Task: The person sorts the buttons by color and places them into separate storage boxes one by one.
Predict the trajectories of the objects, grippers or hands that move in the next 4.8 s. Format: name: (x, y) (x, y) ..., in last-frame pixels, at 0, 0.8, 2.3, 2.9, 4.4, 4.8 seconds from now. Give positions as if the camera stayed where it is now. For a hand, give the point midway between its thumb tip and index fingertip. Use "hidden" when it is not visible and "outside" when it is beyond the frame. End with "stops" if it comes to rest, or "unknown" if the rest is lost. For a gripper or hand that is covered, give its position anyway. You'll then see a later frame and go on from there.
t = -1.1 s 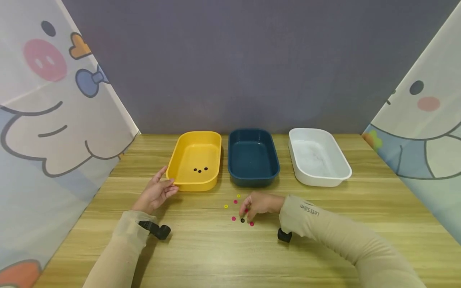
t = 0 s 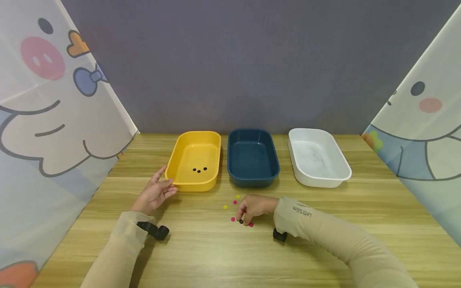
black button: (241, 222) (242, 220) (242, 219) (239, 211) (214, 180) (207, 170)
right hand: (242, 228) (243, 228) (245, 225) (240, 216) (214, 180) (207, 171)

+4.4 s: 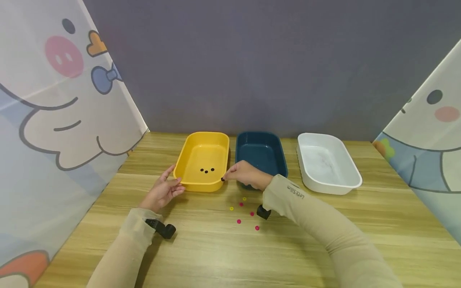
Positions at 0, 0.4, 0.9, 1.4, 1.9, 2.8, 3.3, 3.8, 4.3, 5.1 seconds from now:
black button: (223, 179) (217, 168) (214, 161) (208, 154) (210, 150) (210, 165) stops
right hand: (221, 180) (215, 171) (212, 165) (207, 157) (215, 150) (209, 150) (215, 156) (221, 170) (230, 187) (244, 210)

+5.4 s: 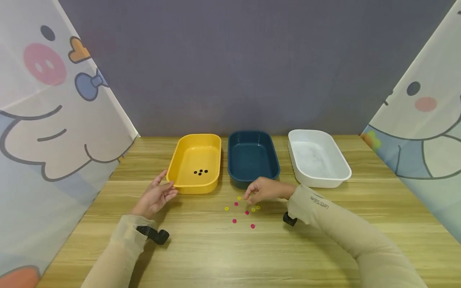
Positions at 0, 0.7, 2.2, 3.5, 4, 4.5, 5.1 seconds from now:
pink button: (253, 226) (253, 226) (253, 226) (252, 223) (252, 207) (251, 182) (248, 165)
right hand: (247, 205) (253, 211) (257, 231) (257, 230) (255, 211) (253, 184) (251, 168)

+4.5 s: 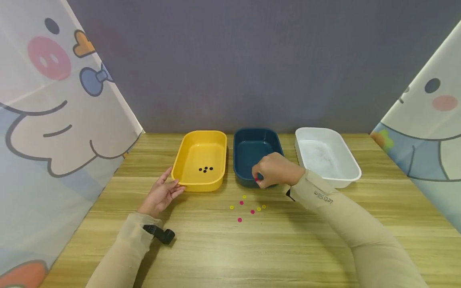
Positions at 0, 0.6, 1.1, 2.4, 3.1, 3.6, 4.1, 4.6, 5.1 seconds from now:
pink button: (257, 181) (254, 164) (255, 148) (256, 138) (247, 146) (243, 161) stops
right hand: (259, 183) (257, 167) (257, 148) (257, 142) (247, 150) (238, 144) (236, 165) (238, 190) (238, 211)

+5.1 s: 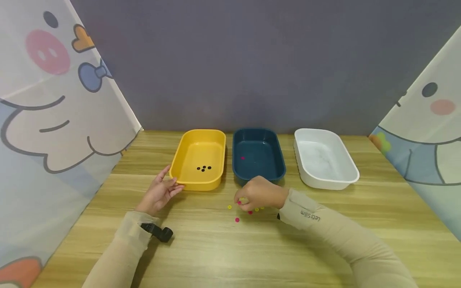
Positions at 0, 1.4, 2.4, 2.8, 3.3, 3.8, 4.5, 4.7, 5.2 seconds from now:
pink button: (237, 220) (237, 220) (236, 220) (236, 219) (236, 218) (240, 217) (244, 210) (245, 207) (244, 195)
right hand: (237, 209) (240, 225) (240, 222) (238, 223) (239, 223) (243, 220) (248, 212) (248, 209) (250, 198)

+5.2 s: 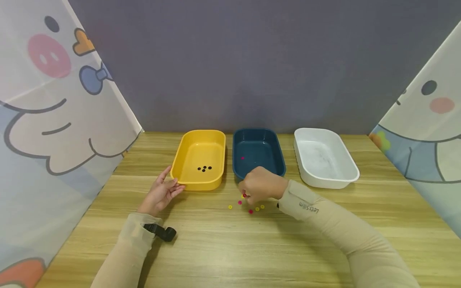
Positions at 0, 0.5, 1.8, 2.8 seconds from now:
pink button: (244, 194) (250, 178) (257, 147) (253, 141)
right hand: (250, 198) (252, 181) (259, 151) (255, 146)

